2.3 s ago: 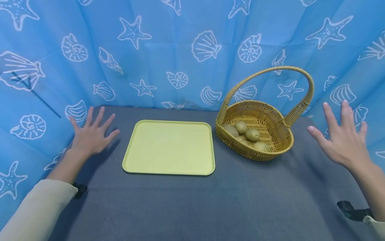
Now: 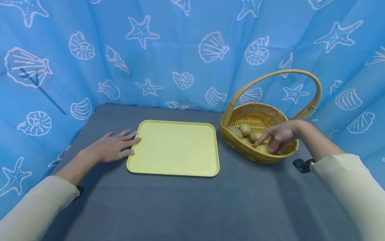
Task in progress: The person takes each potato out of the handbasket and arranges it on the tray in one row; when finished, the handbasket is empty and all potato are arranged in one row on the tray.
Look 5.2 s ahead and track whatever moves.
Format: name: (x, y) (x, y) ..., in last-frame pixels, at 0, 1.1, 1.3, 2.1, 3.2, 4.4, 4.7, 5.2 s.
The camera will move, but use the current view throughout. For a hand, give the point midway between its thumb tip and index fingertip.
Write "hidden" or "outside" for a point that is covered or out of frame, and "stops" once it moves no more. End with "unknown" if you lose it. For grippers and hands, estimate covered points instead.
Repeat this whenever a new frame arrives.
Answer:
large oval potato: (263, 149) (257, 136) (243, 138) (176, 159) (138, 163) stops
right hand: (265, 149) (257, 134) (244, 138) (177, 160) (144, 161) (238, 135) (256, 131) (262, 130)

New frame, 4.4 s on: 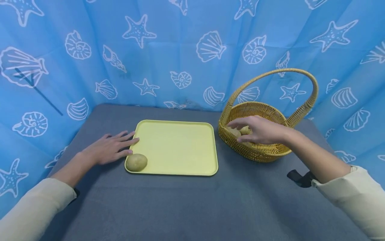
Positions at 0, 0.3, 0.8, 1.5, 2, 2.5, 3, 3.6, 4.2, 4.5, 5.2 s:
small spotted potato: (255, 136) (255, 136) (255, 136) (255, 136) (256, 132) (252, 129) (227, 137) (188, 158) (162, 164) (156, 164) (154, 164)
right hand: (236, 134) (254, 129) (260, 129) (257, 134) (257, 130) (255, 128) (229, 138) (191, 159) (164, 165) (158, 164) (159, 163)

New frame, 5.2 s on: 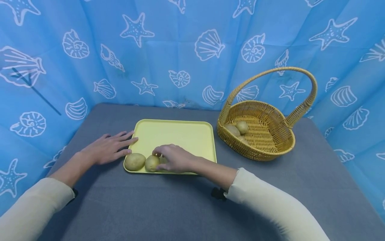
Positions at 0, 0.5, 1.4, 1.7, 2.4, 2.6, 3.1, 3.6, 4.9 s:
small round potato: (242, 127) (242, 127) (242, 127) (242, 127) (242, 127) (242, 127) (242, 127) (242, 126) (221, 140)
right hand: (158, 163) (190, 156) (245, 123) (249, 122) (249, 124) (248, 125) (245, 126) (246, 126) (223, 139)

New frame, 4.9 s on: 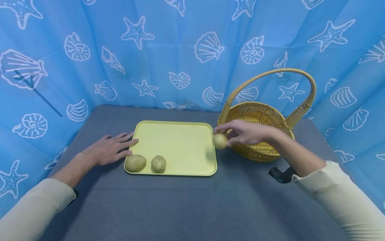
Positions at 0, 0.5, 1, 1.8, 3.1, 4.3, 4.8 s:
small round potato: (220, 141) (201, 156) (182, 163) (168, 165) stops
right hand: (223, 140) (203, 156) (185, 163) (171, 164) (205, 140) (247, 141) (248, 142)

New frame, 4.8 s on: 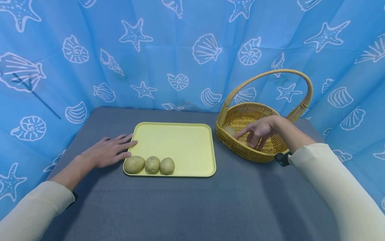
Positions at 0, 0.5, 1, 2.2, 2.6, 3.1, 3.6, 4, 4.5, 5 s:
elongated brown potato: (242, 142) (244, 143) (245, 143) (240, 138) (221, 147) (197, 159) (183, 164) stops
right hand: (247, 143) (249, 143) (249, 145) (243, 140) (223, 150) (200, 162) (185, 166) (184, 165) (198, 152) (230, 132)

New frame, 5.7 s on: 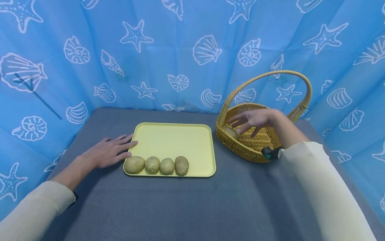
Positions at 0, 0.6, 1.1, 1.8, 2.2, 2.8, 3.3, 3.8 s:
large tan potato: (230, 133) (230, 133) (229, 131) (229, 131) (233, 131) (244, 132) (234, 137) (217, 158)
right hand: (236, 127) (234, 128) (233, 131) (233, 130) (237, 131) (245, 131) (237, 136) (221, 155)

